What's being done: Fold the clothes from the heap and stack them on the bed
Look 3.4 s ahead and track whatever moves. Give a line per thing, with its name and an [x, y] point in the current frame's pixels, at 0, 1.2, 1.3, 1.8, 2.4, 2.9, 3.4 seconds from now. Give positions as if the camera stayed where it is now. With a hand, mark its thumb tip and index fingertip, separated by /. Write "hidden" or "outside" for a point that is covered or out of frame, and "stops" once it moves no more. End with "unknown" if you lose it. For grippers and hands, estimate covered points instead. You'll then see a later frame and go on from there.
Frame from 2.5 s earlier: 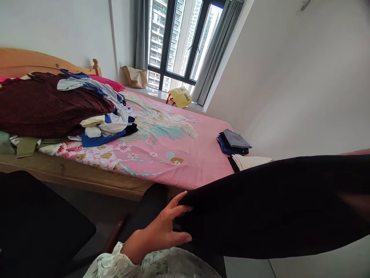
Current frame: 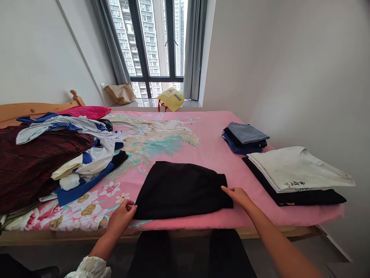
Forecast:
black garment: [182, 191] [185, 191] [185, 191] [179, 191] [186, 190] [167, 200] [165, 197]
left hand: [135, 205]/[133, 206] [158, 183]/[153, 177] [158, 178]/[155, 172] [197, 184]/[194, 172] [215, 187]/[208, 175] [160, 233]/[165, 233] unknown
right hand: [222, 187]/[229, 197] [222, 187]/[223, 192] [222, 186]/[224, 192] [220, 187]/[223, 190] [230, 181]/[226, 178] [170, 177]/[178, 168] [187, 187]/[190, 185]

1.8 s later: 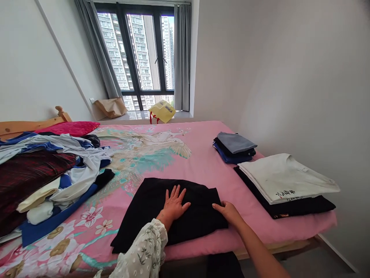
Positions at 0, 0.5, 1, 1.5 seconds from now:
black garment: [171, 212] [178, 211] [156, 226] [154, 223]
left hand: [189, 203]/[185, 189] [208, 206]/[200, 192] [145, 273]/[152, 270] unknown
right hand: [214, 204]/[216, 207] [221, 200]/[218, 195] [158, 199]/[168, 187] [177, 209]/[181, 206]

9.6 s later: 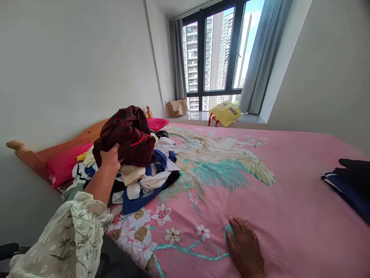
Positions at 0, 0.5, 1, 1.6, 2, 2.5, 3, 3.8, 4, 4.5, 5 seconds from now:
red plaid garment: hidden [129, 149] [150, 178] [189, 231] outside hidden hidden hidden hidden hidden hidden
right hand: [229, 231]/[230, 220] [230, 230]/[230, 220] [231, 232]/[228, 219] outside outside unknown

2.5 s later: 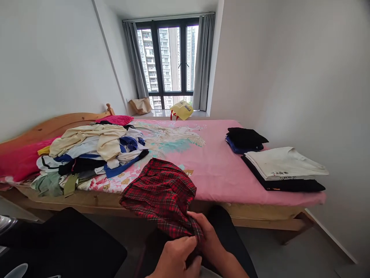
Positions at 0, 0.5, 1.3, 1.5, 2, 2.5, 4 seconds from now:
red plaid garment: [162, 197] [171, 200] [185, 222] [191, 223] [191, 231] [190, 234] [212, 230]
right hand: [193, 227]/[190, 212] [212, 191]/[214, 196] [247, 242]/[246, 241] [253, 244]/[251, 238] [227, 215]/[226, 215] [229, 219]/[227, 213] [248, 211]/[250, 204]

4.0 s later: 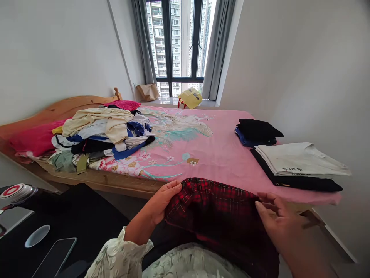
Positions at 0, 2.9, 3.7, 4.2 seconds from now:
red plaid garment: [217, 216] [227, 212] [234, 202] [195, 199]
left hand: [186, 186]/[186, 188] [171, 190]/[176, 185] unknown
right hand: [256, 202]/[258, 195] [301, 212]/[296, 206] [268, 209]/[267, 193] [231, 178]/[223, 168]

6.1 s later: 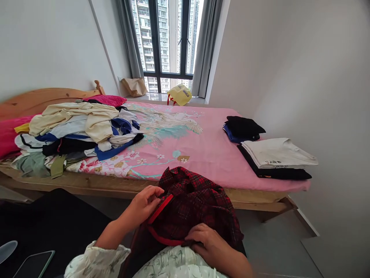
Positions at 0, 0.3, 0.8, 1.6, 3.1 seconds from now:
red plaid garment: [194, 207] [197, 208] [196, 206] [200, 226] [187, 216]
left hand: [159, 199]/[164, 194] [168, 194]/[188, 191] [185, 187]/[184, 187] [186, 197]/[185, 197] [197, 169]/[196, 158]
right hand: [196, 248]/[184, 244] [193, 245]/[185, 247] [220, 210]/[213, 213] [224, 192]/[222, 204] [208, 209]/[201, 209]

